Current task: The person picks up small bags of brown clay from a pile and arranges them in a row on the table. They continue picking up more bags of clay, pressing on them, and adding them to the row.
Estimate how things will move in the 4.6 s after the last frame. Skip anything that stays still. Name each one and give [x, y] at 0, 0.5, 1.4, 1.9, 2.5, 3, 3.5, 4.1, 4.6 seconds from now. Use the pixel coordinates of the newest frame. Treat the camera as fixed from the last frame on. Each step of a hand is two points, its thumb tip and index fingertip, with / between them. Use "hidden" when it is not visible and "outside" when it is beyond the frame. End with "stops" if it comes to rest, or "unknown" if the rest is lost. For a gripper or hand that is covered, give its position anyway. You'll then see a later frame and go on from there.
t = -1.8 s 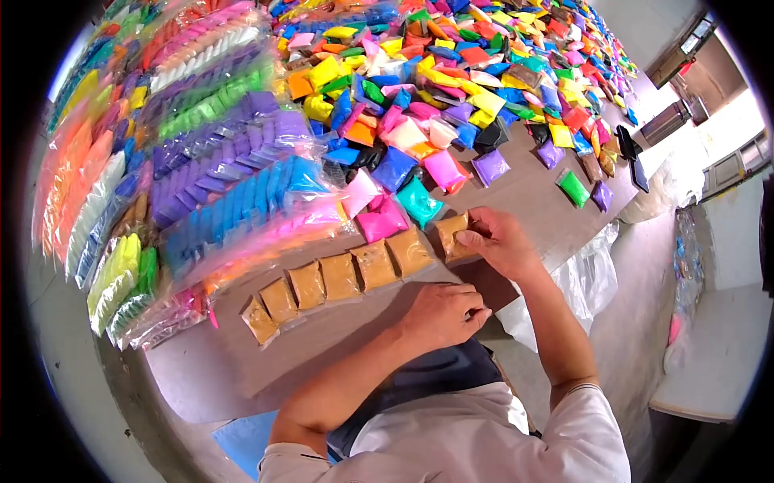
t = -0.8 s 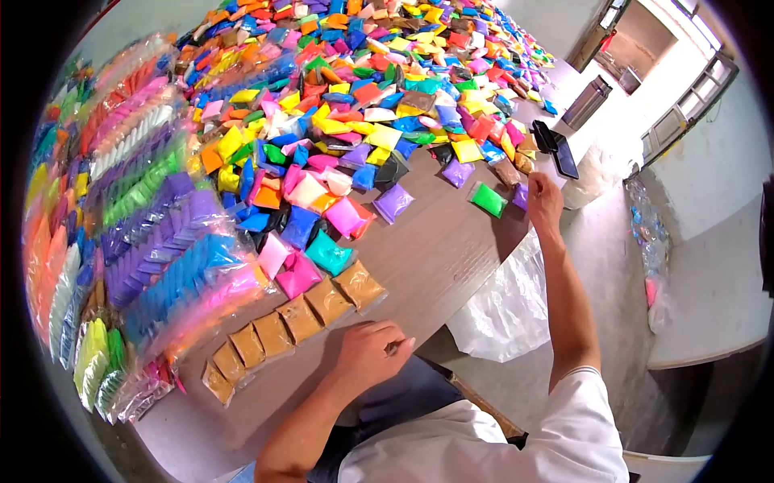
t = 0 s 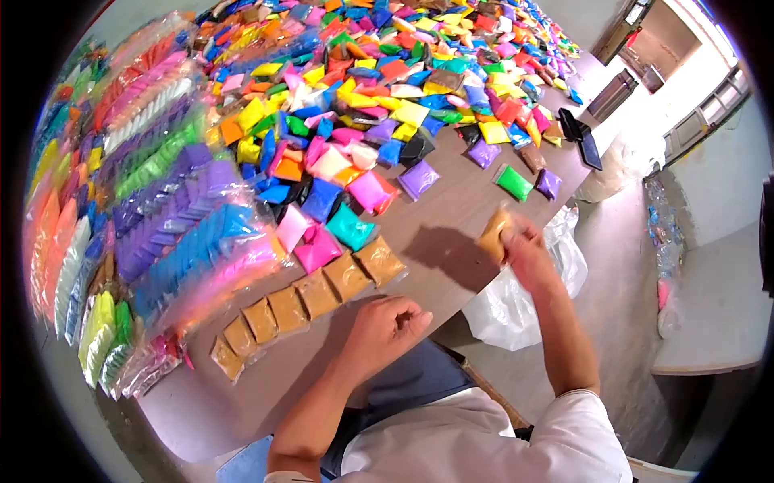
small bag of brown clay: [496, 235] [409, 293] [410, 301] [408, 304] [405, 309] [403, 306] [402, 305] [408, 309] [409, 303]
left hand: [429, 318]/[414, 321] [412, 306]/[406, 303] [403, 298]/[406, 308] [408, 301]/[403, 313] [403, 300]/[405, 313] [400, 298]/[403, 313] [404, 298]/[402, 313] [405, 303]/[406, 314] [402, 300]/[406, 308]
right hand: [503, 232]/[495, 220] [417, 300]/[409, 293] [447, 294]/[431, 297] [433, 298]/[426, 301] [424, 309]/[427, 310] [422, 305]/[427, 298] [428, 293]/[424, 291] [432, 291]/[427, 302] [503, 257]/[499, 248]

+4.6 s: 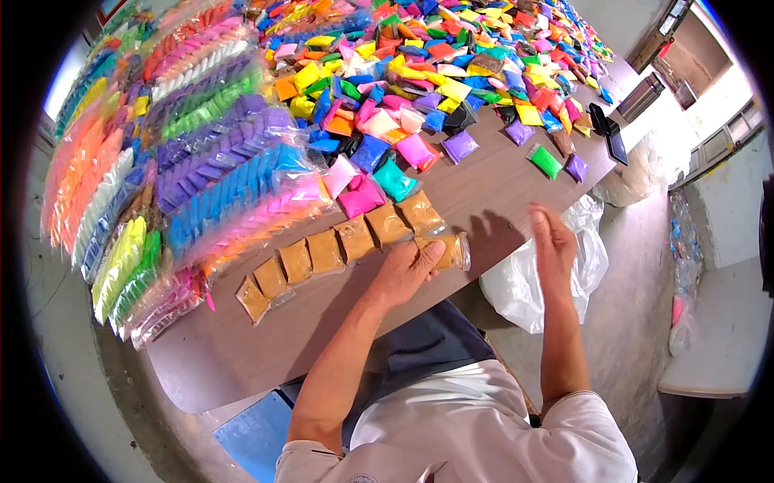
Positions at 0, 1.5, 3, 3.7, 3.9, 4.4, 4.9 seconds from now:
small bag of brown clay: [445, 251] [450, 200] stops
small bag of brown clay: hidden [566, 109] [590, 122] [565, 153] [511, 222] [445, 259] [441, 260]
left hand: [441, 244]/[441, 258] [449, 264]/[442, 268] [452, 259]/[444, 264] [456, 261]/[448, 263] [454, 264]/[446, 265] [453, 268]/[446, 265] [451, 275]/[448, 267]
right hand: [534, 216]/[531, 210] [457, 206]/[463, 203] [597, 123]/[599, 127] [564, 159]/[558, 148] [503, 227]/[493, 218] [455, 253]/[443, 253] [442, 259]/[437, 252]

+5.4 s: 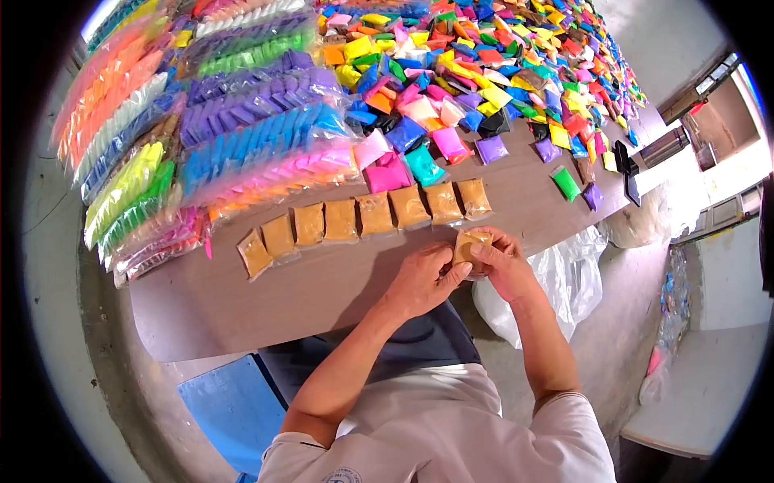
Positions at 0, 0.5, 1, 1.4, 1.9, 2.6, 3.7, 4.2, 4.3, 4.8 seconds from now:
small bag of brown clay: [472, 249] [469, 242] [517, 212] [516, 216] [498, 228] [496, 192] stops
right hand: [479, 240]/[469, 236] [472, 248]/[461, 244] [525, 218]/[513, 212] [520, 220]/[511, 213] [501, 234]/[492, 234] [503, 191]/[510, 190] [412, 215]/[428, 209] [349, 222]/[360, 212] [352, 221]/[361, 212] [293, 255]/[289, 242]

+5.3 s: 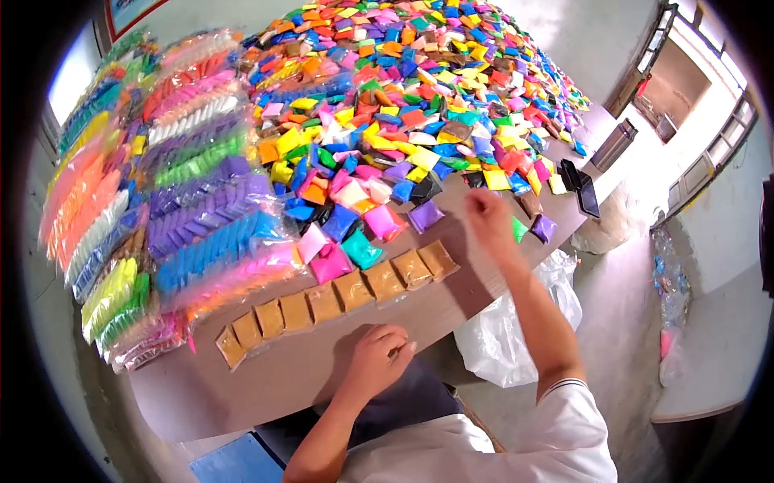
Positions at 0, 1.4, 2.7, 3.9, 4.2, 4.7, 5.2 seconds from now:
small bag of brown clay: hidden [459, 278] [404, 337] [401, 328] stops
right hand: [470, 201]/[469, 195] [471, 284]/[463, 264] [403, 343]/[396, 336] [404, 332]/[393, 327] [400, 336]/[393, 333] [394, 335]/[392, 332] [401, 336]/[390, 334]

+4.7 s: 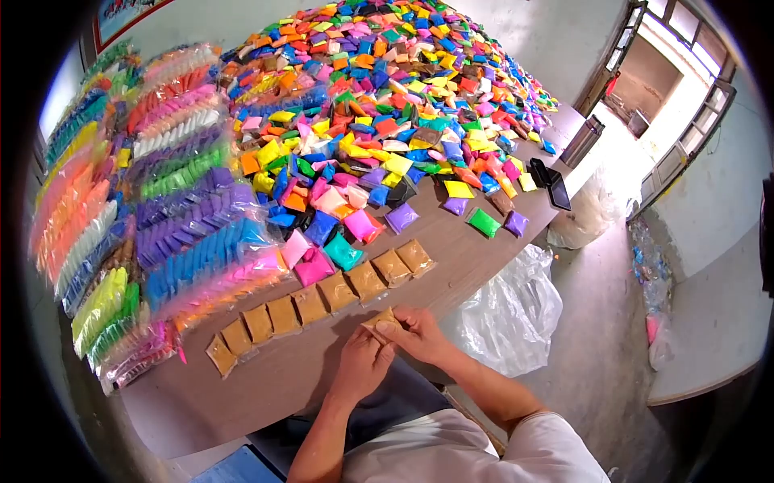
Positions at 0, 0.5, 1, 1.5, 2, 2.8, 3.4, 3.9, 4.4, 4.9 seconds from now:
small bag of brown clay: [381, 324] [382, 324] [454, 246] [440, 244] stops
small bag of brown clay: hidden hidden hidden hidden hidden hidden hidden [448, 162] [469, 172] [470, 196]
left hand: [394, 345]/[392, 331] [395, 348]/[392, 336] [394, 344]/[390, 347] [396, 344]/[390, 347] [397, 344]/[393, 346] [399, 339]/[396, 341] stops
right hand: [380, 329]/[377, 327] [387, 329]/[376, 328] [458, 238]/[457, 242] [468, 250]/[471, 243] [502, 281]/[509, 286] [427, 154]/[441, 136] [470, 131]/[474, 125] [445, 137]/[451, 129] [477, 163]/[478, 170] [470, 197]/[467, 191]

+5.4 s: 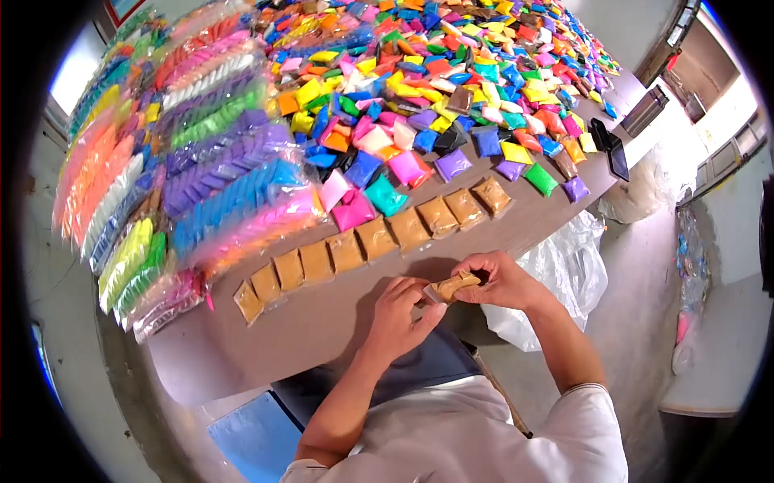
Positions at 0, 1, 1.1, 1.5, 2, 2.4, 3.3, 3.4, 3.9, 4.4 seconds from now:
small bag of brown clay: [452, 286] [440, 285] [439, 282] [441, 280] [440, 277] [439, 277] [442, 279] [441, 279] [439, 276] [437, 273]
right hand: [456, 298]/[451, 281] [442, 281]/[433, 273] [440, 279]/[432, 273] [434, 285]/[426, 282] [430, 275]/[422, 271] [432, 281]/[424, 272] [432, 277]/[424, 270] [431, 277]/[423, 271] [437, 276]/[426, 273] [431, 286]/[421, 275]

